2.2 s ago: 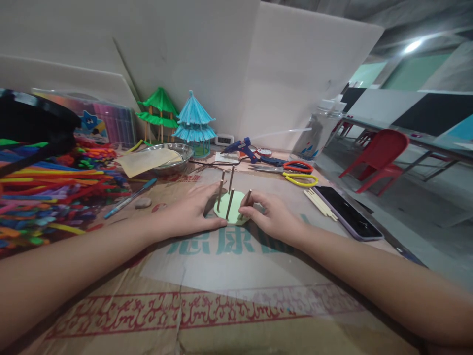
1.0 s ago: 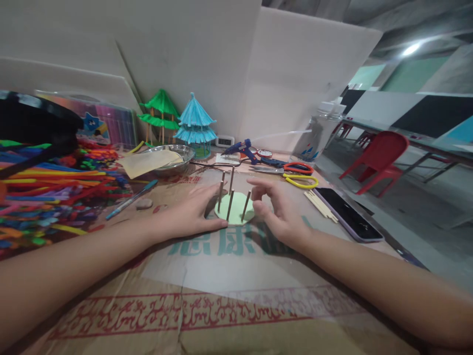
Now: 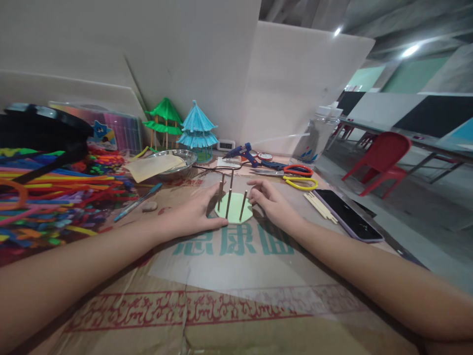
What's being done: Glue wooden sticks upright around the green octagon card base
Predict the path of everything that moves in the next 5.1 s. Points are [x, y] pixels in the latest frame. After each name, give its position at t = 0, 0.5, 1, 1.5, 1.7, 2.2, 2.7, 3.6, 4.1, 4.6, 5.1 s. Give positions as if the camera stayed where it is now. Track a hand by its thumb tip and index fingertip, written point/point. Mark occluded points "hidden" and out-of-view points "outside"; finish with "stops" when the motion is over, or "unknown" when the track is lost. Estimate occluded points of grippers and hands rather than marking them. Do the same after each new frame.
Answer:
green octagon card base with upright sticks: [234, 208] [237, 209] [234, 208] [233, 208] [234, 207] [230, 200] stops
left hand: [229, 221]/[232, 187] [223, 216]/[225, 182] [211, 199]/[219, 177] [215, 209]/[221, 180] [216, 209]/[220, 177] [217, 196]/[217, 161] [218, 194]/[219, 162] [218, 191]/[219, 168] [217, 191]/[219, 170] [217, 191]/[217, 173] [217, 192]/[217, 176]
right hand: [250, 190]/[247, 186] [249, 194]/[246, 187] [249, 193]/[247, 186] [250, 196]/[251, 189] [250, 197]/[253, 188] [244, 205]/[245, 187] [244, 209]/[241, 189] [241, 210]/[238, 193] [241, 210]/[239, 193] [242, 210]/[240, 189] [243, 209]/[241, 188]

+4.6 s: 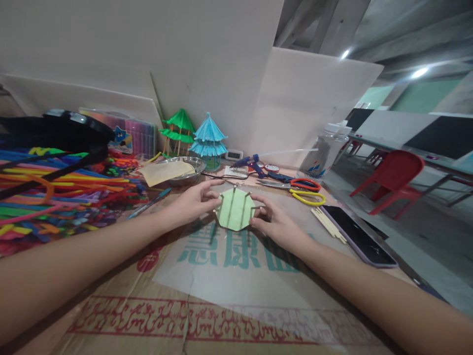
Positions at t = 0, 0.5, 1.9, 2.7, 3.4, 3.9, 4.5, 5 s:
left hand: [224, 200]/[225, 182] [224, 201]/[224, 185] [208, 193]/[210, 190] [209, 193]/[208, 189] [207, 198]/[209, 193] [188, 199]/[190, 203] [182, 340]/[205, 301] [208, 305]/[211, 317]
right hand: [248, 221]/[246, 199] [248, 220]/[247, 198] [256, 207]/[257, 194] [255, 209]/[256, 193] [254, 208]/[255, 195] [267, 197]/[268, 186] [262, 207]/[261, 194] [261, 206]/[259, 194]

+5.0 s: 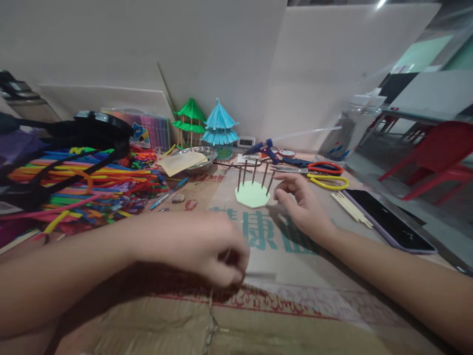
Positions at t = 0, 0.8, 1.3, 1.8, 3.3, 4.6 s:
brown wooden stick: [244, 286] [259, 210] [260, 219] [258, 217] [270, 217] [258, 210]
left hand: [230, 278]/[233, 288] [267, 206]/[265, 203] [264, 213]/[265, 219] [259, 199]/[257, 206] [273, 243]/[264, 254] [259, 215]/[258, 224]
right hand: [277, 191]/[274, 179] [266, 198]/[270, 206] [253, 229]/[253, 236] [257, 224]/[257, 220] [270, 206]/[271, 211] [257, 226]/[257, 227]

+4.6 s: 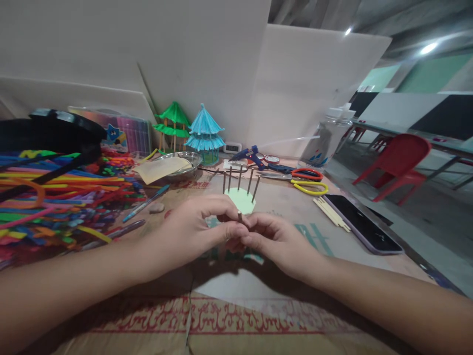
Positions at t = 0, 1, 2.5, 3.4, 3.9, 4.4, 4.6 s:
brown wooden stick: [241, 220] [204, 170] [199, 148] stops
blue hot glue gun: [249, 155] [249, 155] [273, 150] [272, 157] [269, 156] stops
left hand: [241, 226]/[241, 235] [208, 137]/[201, 167] [194, 132]/[191, 149] [185, 135]/[188, 147] [186, 138]/[190, 149] stops
right hand: [238, 239]/[239, 239] [286, 170]/[293, 193] [252, 162]/[255, 163] [254, 172]/[259, 171] [255, 170]/[260, 172] [255, 169]/[259, 171] [252, 163]/[258, 170]

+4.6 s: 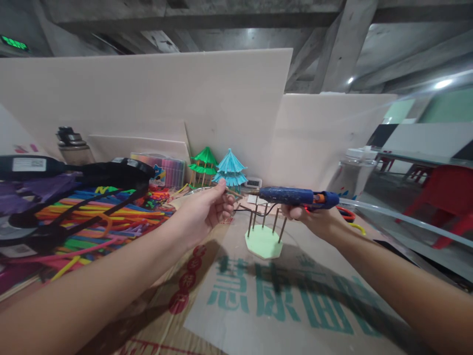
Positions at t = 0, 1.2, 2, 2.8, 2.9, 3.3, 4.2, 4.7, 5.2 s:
green octagon card base with upright sticks: [264, 243] [264, 243] [264, 243] [274, 261] stops
brown wooden stick: [234, 192] [230, 189] [257, 232] [285, 245] [285, 246] [283, 266] stops
blue hot glue gun: [296, 198] [272, 191] stops
left hand: [223, 181]/[228, 194] [227, 174]/[225, 189] [264, 241]/[253, 236] [263, 265]/[261, 267] [265, 268]/[262, 270] [264, 279]/[258, 270] [265, 279]/[257, 272] stops
right hand: [284, 210]/[287, 213] [284, 197]/[285, 194] [260, 241]/[262, 239] [284, 238]/[288, 241] [284, 239]/[288, 243] [280, 259]/[283, 263] [278, 262]/[281, 265] stops

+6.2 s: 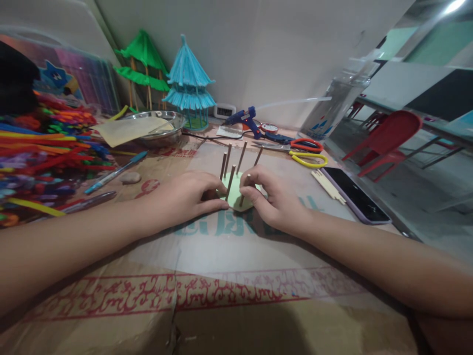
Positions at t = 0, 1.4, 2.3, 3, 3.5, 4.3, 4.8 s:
green octagon card base with upright sticks: [239, 192] [234, 184] [234, 178] [234, 172] [234, 163] [242, 151] [238, 160]
brown wooden stick: [243, 192] [242, 187] [241, 179] [242, 153] [235, 145] [209, 130] [215, 138]
left hand: [228, 205]/[220, 201] [226, 199]/[214, 199] [223, 189]/[222, 187] [219, 169]/[212, 178] [214, 159]/[208, 169] [211, 126]/[213, 143] [213, 142]/[208, 136]
right hand: [240, 189]/[243, 193] [244, 184]/[242, 169] [262, 149]/[263, 154] [245, 162]/[244, 159] [254, 153]/[255, 158] [253, 173]/[249, 167] [263, 155]/[262, 154]

